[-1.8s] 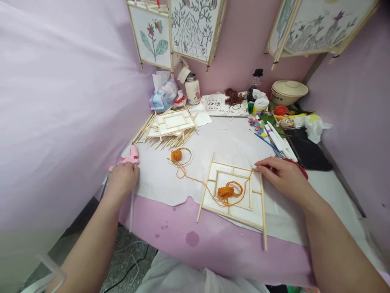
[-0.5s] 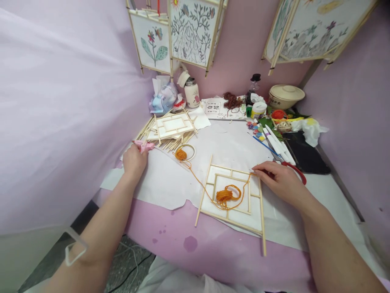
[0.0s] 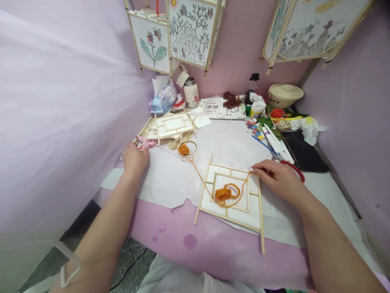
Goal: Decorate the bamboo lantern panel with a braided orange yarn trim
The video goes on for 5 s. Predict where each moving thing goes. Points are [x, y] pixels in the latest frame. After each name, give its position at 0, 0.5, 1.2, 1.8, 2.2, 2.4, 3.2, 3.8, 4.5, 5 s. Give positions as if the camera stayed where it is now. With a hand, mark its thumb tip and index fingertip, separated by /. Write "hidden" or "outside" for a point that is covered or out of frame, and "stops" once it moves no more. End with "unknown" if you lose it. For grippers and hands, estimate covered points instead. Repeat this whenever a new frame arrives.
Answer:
left hand: [148, 147]/[138, 146] [243, 167]/[240, 165] [248, 173]/[245, 174] [247, 171]/[244, 174] [246, 171]/[243, 174] [246, 170]/[243, 174] [246, 168]/[243, 170] [247, 167]/[245, 167] stops
right hand: [255, 170]/[252, 171] [263, 166]/[256, 166] [262, 170]/[253, 168] stops

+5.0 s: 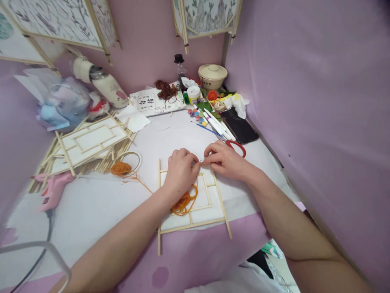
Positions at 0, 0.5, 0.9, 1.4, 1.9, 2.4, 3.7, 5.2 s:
loose orange yarn bundle: [185, 201] [185, 201] [185, 202] [188, 202] [189, 202] [190, 203] [200, 165] [191, 194]
left hand: [199, 162]/[198, 164] [198, 161]/[198, 163] [197, 161]/[195, 164] [197, 168]/[195, 172] [198, 167]/[198, 171] [198, 167]/[197, 170] [199, 171]/[200, 169] [194, 168]/[194, 172]

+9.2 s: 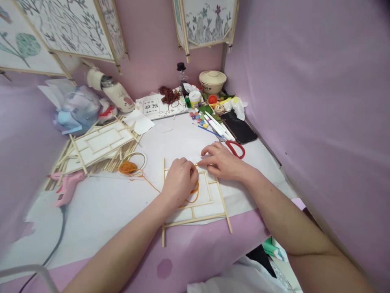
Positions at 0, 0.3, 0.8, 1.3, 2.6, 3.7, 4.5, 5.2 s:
left hand: [194, 168]/[194, 174] [195, 170]/[196, 176] [197, 171]/[199, 174] [198, 172]/[200, 175] [197, 172]/[198, 175] [194, 170]/[195, 173] [190, 162]/[191, 165] [192, 159]/[192, 163]

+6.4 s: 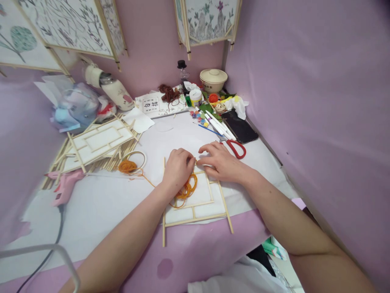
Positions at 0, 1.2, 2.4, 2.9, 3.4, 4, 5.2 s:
loose orange yarn bundle: [188, 187] [188, 187] [193, 187] [195, 185] [193, 187] [194, 165] [196, 168]
left hand: [193, 158]/[194, 162] [193, 159]/[193, 163] [194, 165]/[193, 167] [194, 170]/[194, 170] [192, 169]/[190, 166] [195, 175]/[197, 176] [196, 177]/[198, 180]

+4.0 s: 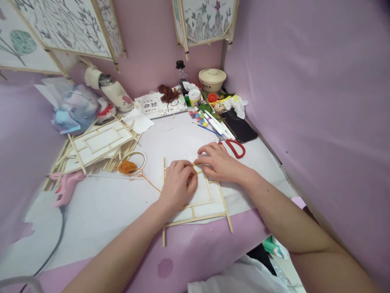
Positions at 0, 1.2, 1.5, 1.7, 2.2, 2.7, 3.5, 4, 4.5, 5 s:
loose orange yarn bundle: [193, 165] [195, 168] [195, 168] [195, 168] [195, 169] [195, 168] [194, 168] [194, 168] [191, 169] [192, 189]
left hand: [195, 175]/[197, 176] [196, 177]/[197, 180] [196, 177]/[196, 180] [196, 177]/[197, 180] [194, 178]/[196, 182] [193, 179]/[195, 181] [192, 179]/[194, 181] [192, 177]/[195, 180] [189, 176]/[191, 177] [194, 173]/[189, 172]

